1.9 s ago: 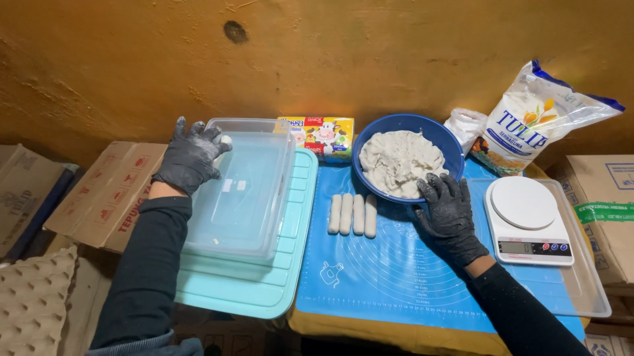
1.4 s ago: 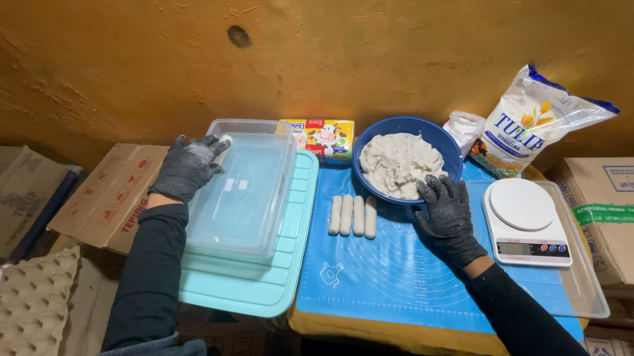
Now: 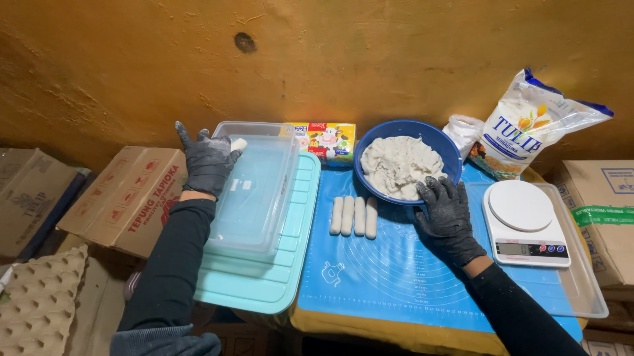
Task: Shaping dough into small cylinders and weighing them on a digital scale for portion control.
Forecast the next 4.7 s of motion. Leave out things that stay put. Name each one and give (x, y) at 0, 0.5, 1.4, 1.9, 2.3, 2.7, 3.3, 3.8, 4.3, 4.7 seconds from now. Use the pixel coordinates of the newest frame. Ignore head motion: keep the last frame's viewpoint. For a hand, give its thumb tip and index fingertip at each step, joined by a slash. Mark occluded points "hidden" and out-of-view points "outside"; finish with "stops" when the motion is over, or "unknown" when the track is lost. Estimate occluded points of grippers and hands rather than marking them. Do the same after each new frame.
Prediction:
white dough cylinder: (336, 216) (336, 216) (336, 216) (336, 216) (336, 216) (336, 216) (336, 216) (340, 210) (342, 209) (344, 205)
left hand: (240, 151)/(226, 143) (239, 148)/(226, 139) (232, 160)/(231, 144) (229, 158)/(233, 146) (292, 175)/(284, 146) (352, 236)/(336, 215) (335, 200)/(326, 196) (344, 207)/(329, 198) (355, 208)/(337, 197) (350, 208)/(335, 197)

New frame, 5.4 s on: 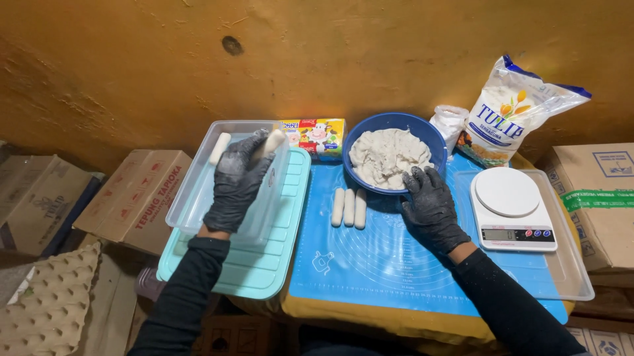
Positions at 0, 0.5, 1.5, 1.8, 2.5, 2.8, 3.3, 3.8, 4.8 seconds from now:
white dough cylinder: (271, 143) (237, 143) hidden hidden (235, 144) (233, 144) stops
left hand: (277, 154)/(265, 134) (239, 148)/(234, 133) (241, 145)/(241, 136) (242, 143)/(237, 138) (229, 138)/(237, 135) (224, 136)/(232, 133) (237, 165)/(221, 136) (227, 156)/(218, 147) (229, 165)/(234, 146)

